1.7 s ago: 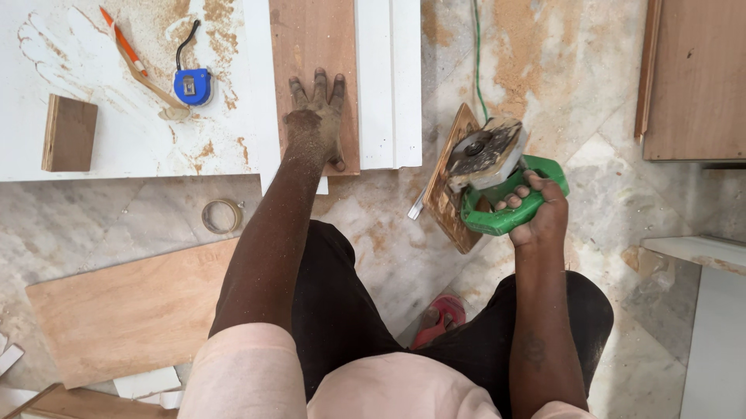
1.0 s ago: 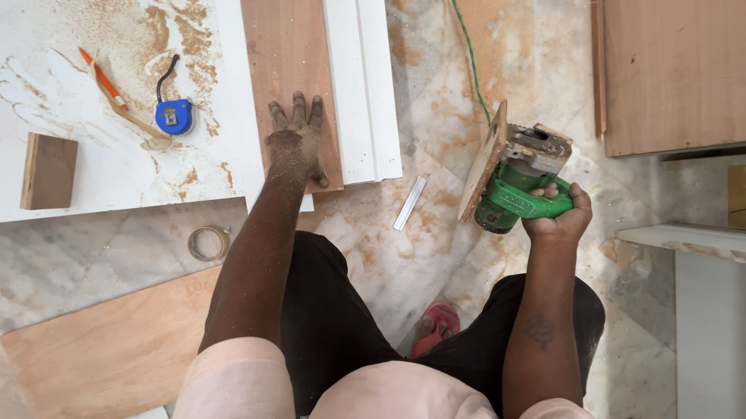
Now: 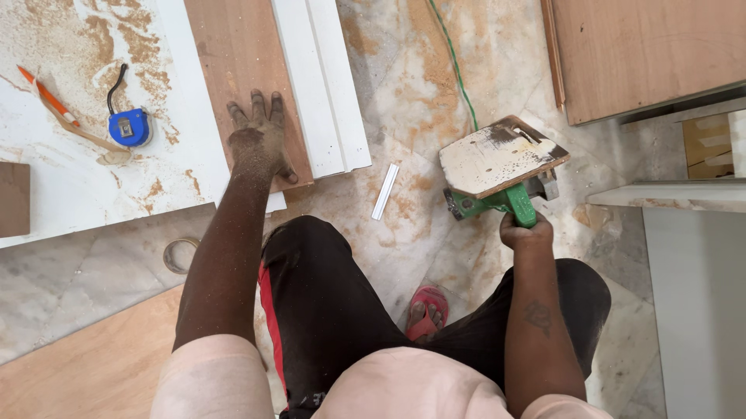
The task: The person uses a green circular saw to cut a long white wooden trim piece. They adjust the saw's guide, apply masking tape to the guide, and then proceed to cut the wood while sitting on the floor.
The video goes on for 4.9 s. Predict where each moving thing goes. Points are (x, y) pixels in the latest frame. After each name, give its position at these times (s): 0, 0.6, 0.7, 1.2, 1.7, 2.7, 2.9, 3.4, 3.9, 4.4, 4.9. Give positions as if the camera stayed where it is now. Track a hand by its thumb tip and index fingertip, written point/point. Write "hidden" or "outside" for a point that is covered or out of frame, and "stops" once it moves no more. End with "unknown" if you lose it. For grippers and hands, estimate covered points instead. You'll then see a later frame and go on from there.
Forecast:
green circular saw: (504, 171) (466, 164) (463, 165) (457, 164) (463, 162) stops
scrap of used masking tape: (82, 133) (82, 133) (82, 133) (82, 133) (82, 133) (82, 133) (82, 133) (61, 189) (225, 261) (241, 270) (211, 247)
left hand: (296, 185)/(272, 91) (298, 189)/(275, 95) (298, 189)/(275, 95) (300, 186)/(273, 94) (295, 183)/(269, 91) (284, 150)/(276, 119) (172, 137)/(138, 116) (138, 215)/(92, 195) (206, 257)/(231, 252) (227, 267)/(237, 254) (211, 248)/(165, 243)
right hand: (531, 209)/(524, 203) (470, 208)/(462, 199) (463, 209)/(458, 202) (457, 212)/(447, 207) (396, 248)/(395, 259) (314, 184)/(297, 170) (321, 188)/(298, 171) (316, 191)/(297, 170) (219, 255)/(220, 246) (229, 273)/(230, 261) (244, 243)/(256, 218)

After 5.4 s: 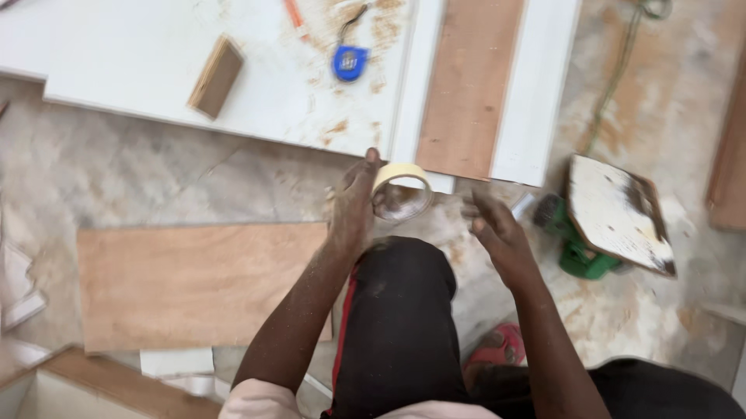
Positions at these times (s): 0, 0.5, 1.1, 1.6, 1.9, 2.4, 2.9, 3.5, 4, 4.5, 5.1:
roll of masking tape: (401, 192) (549, 222) (613, 221) (668, 217) (706, 231) (731, 231) outside outside outside outside (745, 235)
left hand: (373, 158)/(390, 176) (574, 245)/(562, 193) (594, 169)/(573, 140) (715, 182)/(671, 202) outside/(720, 176) outside outside outside outside outside outside
right hand: (474, 223)/(473, 200) (576, 201)/(552, 200) (649, 221)/(615, 217) (700, 267)/(696, 242) (736, 259)/(722, 245) outside/(743, 251) outside (739, 277)/outside (735, 275)/outside (731, 271)/outside (713, 268)/(732, 259)

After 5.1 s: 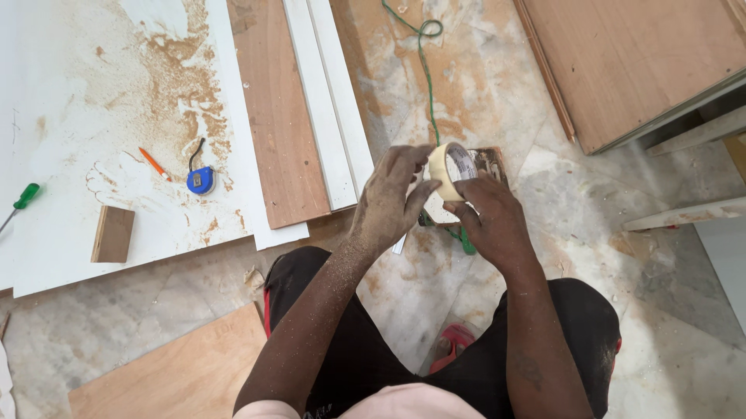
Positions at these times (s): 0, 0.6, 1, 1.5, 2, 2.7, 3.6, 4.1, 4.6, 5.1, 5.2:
roll of masking tape: (451, 172) (440, 192) (434, 192) (431, 198) (439, 223) (474, 181) (487, 169) (492, 183) (565, 192) (582, 195) (582, 194)
left hand: (431, 180)/(427, 154) (424, 185)/(417, 180) (416, 189)/(410, 186) (422, 194)/(416, 187) (420, 195)/(420, 194) (436, 184)/(436, 180) (465, 177)/(466, 165) (489, 184)/(480, 182) (469, 180)/(465, 178) (412, 181)/(393, 180) (404, 196)/(397, 200)
right hand: (447, 207)/(457, 193) (430, 214)/(443, 205) (425, 203)/(434, 173) (432, 195)/(427, 184) (434, 189)/(428, 192) (469, 176)/(465, 170) (481, 180)/(473, 185) (491, 171)/(481, 183) (558, 171)/(559, 168) (589, 168)/(586, 164) (589, 167)/(587, 163)

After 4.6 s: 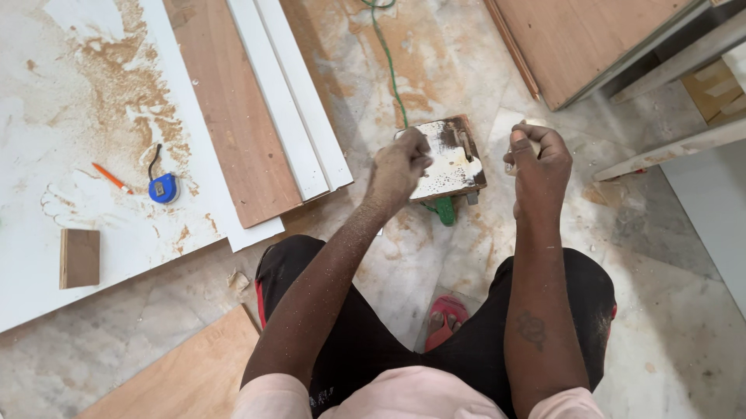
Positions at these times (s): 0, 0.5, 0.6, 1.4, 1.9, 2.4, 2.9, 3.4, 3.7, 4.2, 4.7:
green circular saw: (443, 165) (443, 165) (443, 165) (440, 156) (429, 187) (435, 147) (454, 129) (435, 140) (434, 136) (425, 141) (425, 141)
roll of masking tape: (525, 154) (542, 154) (543, 153) (493, 153) (474, 153) (476, 131) (469, 152) (420, 179) (418, 172) (433, 165) (420, 174)
left hand: (431, 154)/(426, 153) (378, 162)/(360, 164) (374, 178)/(368, 184) (443, 205)/(452, 174) (415, 242)/(434, 211) (461, 234)/(427, 192) (413, 168)/(411, 154) (413, 137)/(416, 124) (407, 136)/(415, 111) (418, 163)/(417, 140) (402, 156)/(400, 156)
right hand: (515, 133)/(516, 129) (546, 126)/(543, 122) (547, 125)/(544, 121) (497, 130)/(495, 136) (472, 139)/(472, 147) (469, 122)/(475, 136) (455, 142)/(470, 143) (386, 175)/(403, 164) (406, 181)/(427, 155) (435, 185)/(437, 166) (425, 172)/(425, 175)

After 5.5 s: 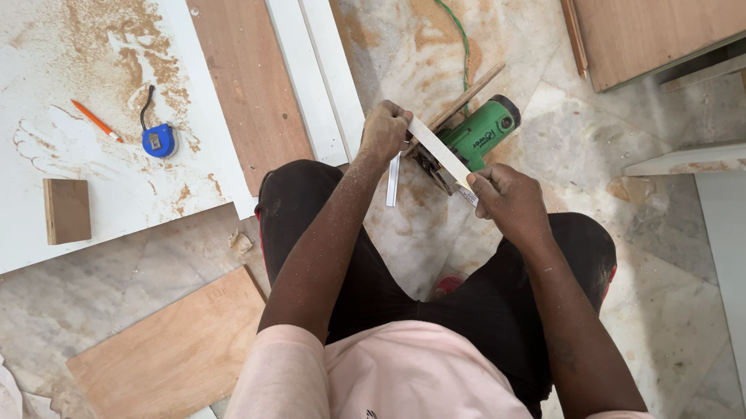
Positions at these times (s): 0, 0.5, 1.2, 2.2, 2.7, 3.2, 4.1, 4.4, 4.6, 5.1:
roll of masking tape: (472, 194) (473, 197) (474, 195) (473, 196) (474, 196) (474, 197) (473, 208) (473, 206) (478, 207) (480, 213)
left hand: (410, 110)/(406, 117) (387, 140)/(397, 114) (416, 122)/(411, 119) (412, 140)/(415, 125) (418, 144)/(414, 137) (418, 145)/(411, 137) (440, 187)/(431, 157) (446, 190)/(459, 157) (444, 186)/(454, 158) (436, 182)/(453, 159)
right hand: (471, 178)/(472, 187) (473, 182)/(472, 190) (475, 180)/(472, 187) (474, 181)/(471, 188) (474, 185)/(476, 181) (470, 188)/(469, 182) (463, 188)/(466, 189) (462, 187)/(467, 191) (470, 190)/(475, 195) (471, 203)/(476, 207)

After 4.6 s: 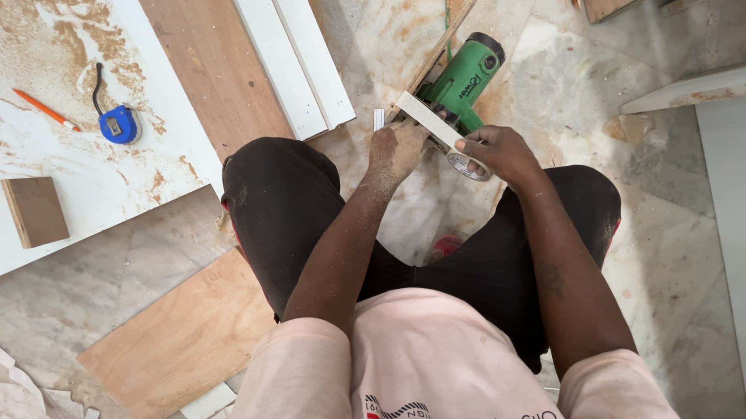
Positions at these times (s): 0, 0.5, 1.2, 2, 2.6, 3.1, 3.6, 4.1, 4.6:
roll of masking tape: (469, 163) (471, 169) (460, 165) (457, 163) (458, 166) (463, 171) (454, 167) (453, 169) (441, 185)
left hand: (431, 144)/(439, 112) (422, 140)/(439, 113) (429, 142)/(438, 109) (457, 152)/(435, 166) (458, 145)/(440, 164) (458, 156)/(442, 175) (456, 149)/(434, 162) (458, 152)/(436, 158) (448, 159)/(432, 158)
right hand: (459, 145)/(464, 150) (461, 159)/(467, 163) (452, 155)/(455, 153) (449, 155)/(456, 153) (450, 152)/(454, 155) (453, 167)/(453, 158) (452, 155)/(451, 151) (449, 155)/(447, 153) (437, 160)/(430, 163)

